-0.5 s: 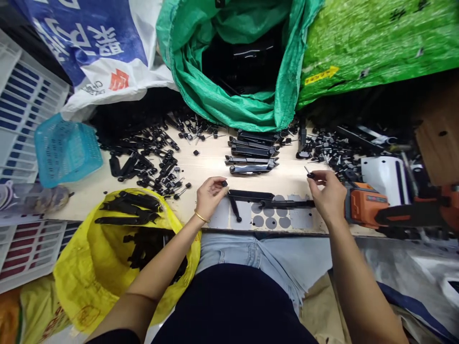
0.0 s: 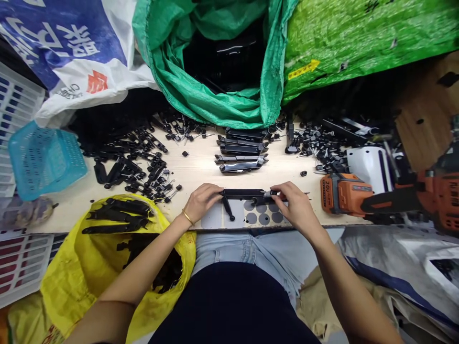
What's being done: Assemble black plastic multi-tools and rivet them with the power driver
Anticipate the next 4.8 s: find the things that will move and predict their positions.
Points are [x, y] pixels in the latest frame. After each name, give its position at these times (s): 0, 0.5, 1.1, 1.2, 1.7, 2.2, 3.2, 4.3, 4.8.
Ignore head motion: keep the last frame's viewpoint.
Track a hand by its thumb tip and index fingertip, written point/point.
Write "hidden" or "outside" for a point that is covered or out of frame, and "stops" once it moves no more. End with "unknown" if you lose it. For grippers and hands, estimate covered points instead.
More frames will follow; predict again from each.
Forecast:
black folding multi-tool: [255, 195] [254, 193] [256, 193] [257, 194] [261, 196] [254, 222] [272, 209] [242, 179] [242, 179]
left hand: [222, 196]/[224, 191] [222, 193]/[225, 187] [224, 193]/[226, 187] [224, 195]/[227, 183] [233, 216]/[250, 187] [240, 223]/[253, 205] [274, 220]/[277, 190] [183, 139]/[182, 122] [163, 127]/[169, 126]
right hand: [275, 194]/[269, 190] [273, 192]/[267, 194] [261, 194]/[267, 191] [265, 198]/[270, 188] [262, 201]/[262, 188] [259, 234]/[261, 219] [264, 196]/[260, 183] [303, 134]/[305, 129] [240, 100]/[237, 98]

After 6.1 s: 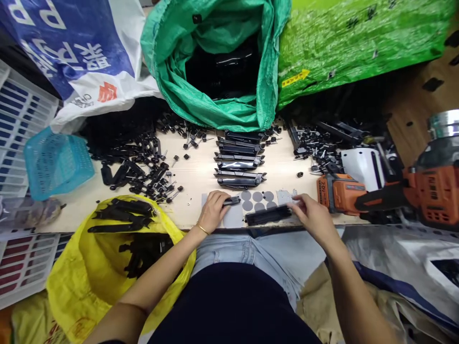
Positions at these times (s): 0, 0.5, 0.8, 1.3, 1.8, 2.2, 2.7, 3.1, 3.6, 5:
black folding multi-tool: [268, 215] [261, 207] [271, 198] [256, 201] [255, 200] [255, 201] [253, 201] [253, 202] [253, 202] [291, 186]
short black plastic link arm: [232, 201] [236, 198] [234, 200] [240, 202] [244, 198] hidden hidden hidden hidden [255, 205]
left hand: [230, 204]/[233, 197] [231, 203]/[233, 194] [232, 203]/[232, 199] [244, 202]/[244, 194] [245, 200]/[245, 193] [247, 197]/[248, 191] [249, 198]/[250, 191] [249, 197]/[249, 190] [248, 198]/[249, 191] [259, 211]/[259, 208]
right hand: [285, 202]/[289, 199] [261, 197]/[277, 184] [263, 199]/[276, 183] [254, 200]/[255, 199] [253, 200]/[251, 193] [254, 202]/[250, 193] [255, 204]/[250, 192] [255, 203]/[250, 192] [254, 204]/[249, 193] [287, 189]/[285, 201]

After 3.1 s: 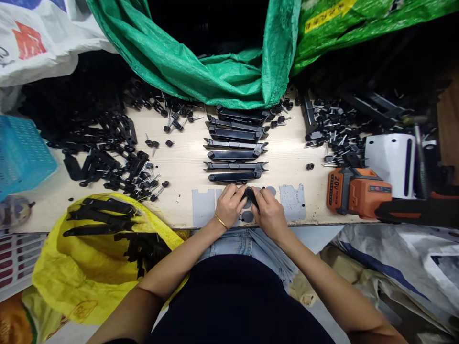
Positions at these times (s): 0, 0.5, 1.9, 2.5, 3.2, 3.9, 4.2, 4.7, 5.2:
black folding multi-tool: [252, 196] [252, 196] [301, 187] [286, 192] [280, 201] [278, 211] [267, 207] [262, 205] [254, 202]
left hand: [247, 195]/[248, 186] [246, 196]/[248, 187] [259, 214]/[259, 208] [261, 221]/[261, 211] [256, 226]/[259, 210] [253, 221]/[257, 215] [242, 210]/[247, 202] [231, 199]/[237, 188] [159, 146]/[162, 137]
right hand: [255, 202]/[249, 188] [253, 203]/[248, 189] [299, 199]/[294, 213] [278, 204]/[274, 208] [277, 202]/[272, 209] [286, 202]/[278, 213] [272, 209]/[264, 211] [293, 182]/[293, 176] [313, 136]/[313, 130]

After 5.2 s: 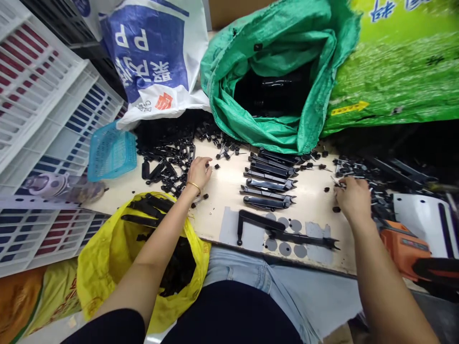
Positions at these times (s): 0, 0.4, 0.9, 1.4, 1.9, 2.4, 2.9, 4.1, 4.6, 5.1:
black folding multi-tool: [281, 230] [281, 230] [279, 231] [277, 228] [280, 231] [280, 230] [277, 230] [257, 222] [276, 240] [283, 257]
black-headed metal pin: [339, 183] [321, 208] [290, 228] hidden hidden hidden hidden hidden hidden hidden
black-headed metal pin: hidden hidden [201, 173] [237, 206] [241, 212] hidden hidden hidden hidden hidden
left hand: [210, 168]/[214, 163] [208, 168]/[210, 161] [204, 174]/[205, 171] [242, 209]/[238, 203] [233, 210]/[244, 205] [240, 219]/[247, 205] [245, 212]/[250, 209] [239, 229]/[233, 208] [245, 238]/[267, 221] [264, 252]/[286, 234]
right hand: [336, 184]/[337, 180] [323, 213]/[323, 206] [305, 240]/[290, 235] [285, 228]/[282, 225] [289, 244]/[290, 225] [290, 242]/[284, 225] [290, 242]/[280, 226] [254, 225]/[242, 208] [289, 253]/[289, 246] [298, 276]/[307, 270]

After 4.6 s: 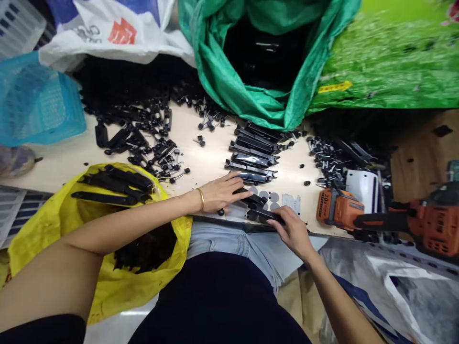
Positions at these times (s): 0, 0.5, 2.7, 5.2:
black folding multi-tool: [260, 209] [270, 225] [249, 202] [249, 202]
orange cordless power driver: [393, 220] [393, 220] [338, 165] hidden
left hand: [231, 209]/[253, 193] [249, 220]/[270, 204] [287, 160]/[274, 137] [276, 190]/[274, 179]
right hand: [270, 219]/[270, 214] [277, 236]/[284, 231] [319, 157]/[317, 156] unknown

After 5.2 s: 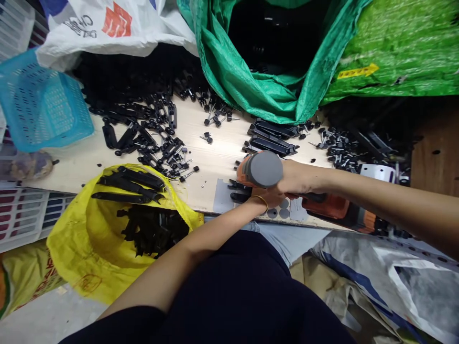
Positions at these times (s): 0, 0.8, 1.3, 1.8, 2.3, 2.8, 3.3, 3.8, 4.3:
orange cordless power driver: hidden hidden [387, 185] [372, 147] [380, 168] [358, 167] [351, 187] [357, 222] [348, 225]

